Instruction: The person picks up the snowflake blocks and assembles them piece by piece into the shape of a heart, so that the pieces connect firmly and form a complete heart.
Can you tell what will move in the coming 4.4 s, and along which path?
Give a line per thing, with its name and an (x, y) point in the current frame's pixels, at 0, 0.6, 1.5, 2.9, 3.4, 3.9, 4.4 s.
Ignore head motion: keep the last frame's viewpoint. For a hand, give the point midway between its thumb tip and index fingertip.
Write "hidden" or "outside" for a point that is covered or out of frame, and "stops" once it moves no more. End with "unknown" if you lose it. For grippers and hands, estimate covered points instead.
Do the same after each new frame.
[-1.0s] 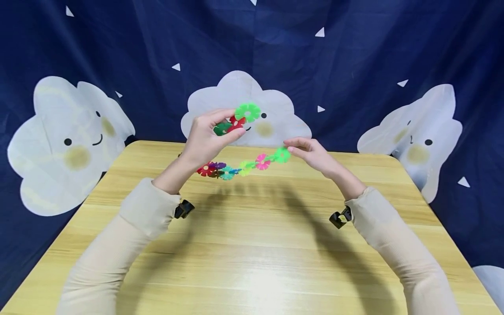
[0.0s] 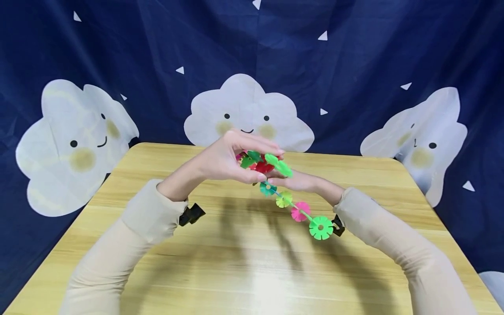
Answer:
colorful snowflake block heart: (264, 179) (280, 162) (298, 129) (304, 112) (302, 109) (303, 103) (298, 95)
left hand: (271, 167) (257, 176) (249, 157) (261, 156) (255, 149) (258, 141) (260, 141)
right hand: (261, 178) (288, 161) (323, 119) (330, 150) (312, 163) (300, 156) (287, 149)

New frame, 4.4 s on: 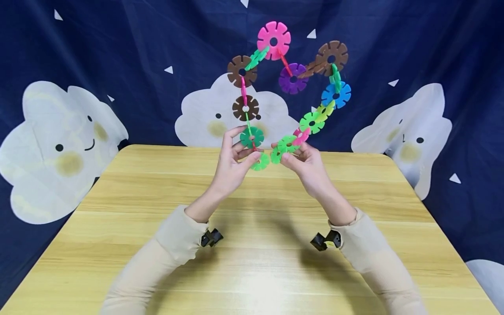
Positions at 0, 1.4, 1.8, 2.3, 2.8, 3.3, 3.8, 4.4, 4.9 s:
colorful snowflake block heart: (287, 94) (273, 78) (265, 78) (266, 82) (277, 84) (273, 86) (281, 89) (277, 101) (274, 112)
left hand: (251, 140) (245, 126) (242, 124) (244, 127) (247, 126) (249, 126) (260, 143) (265, 158) (269, 165)
right hand: (278, 148) (275, 129) (272, 126) (272, 130) (273, 132) (276, 133) (284, 135) (279, 142) (281, 148)

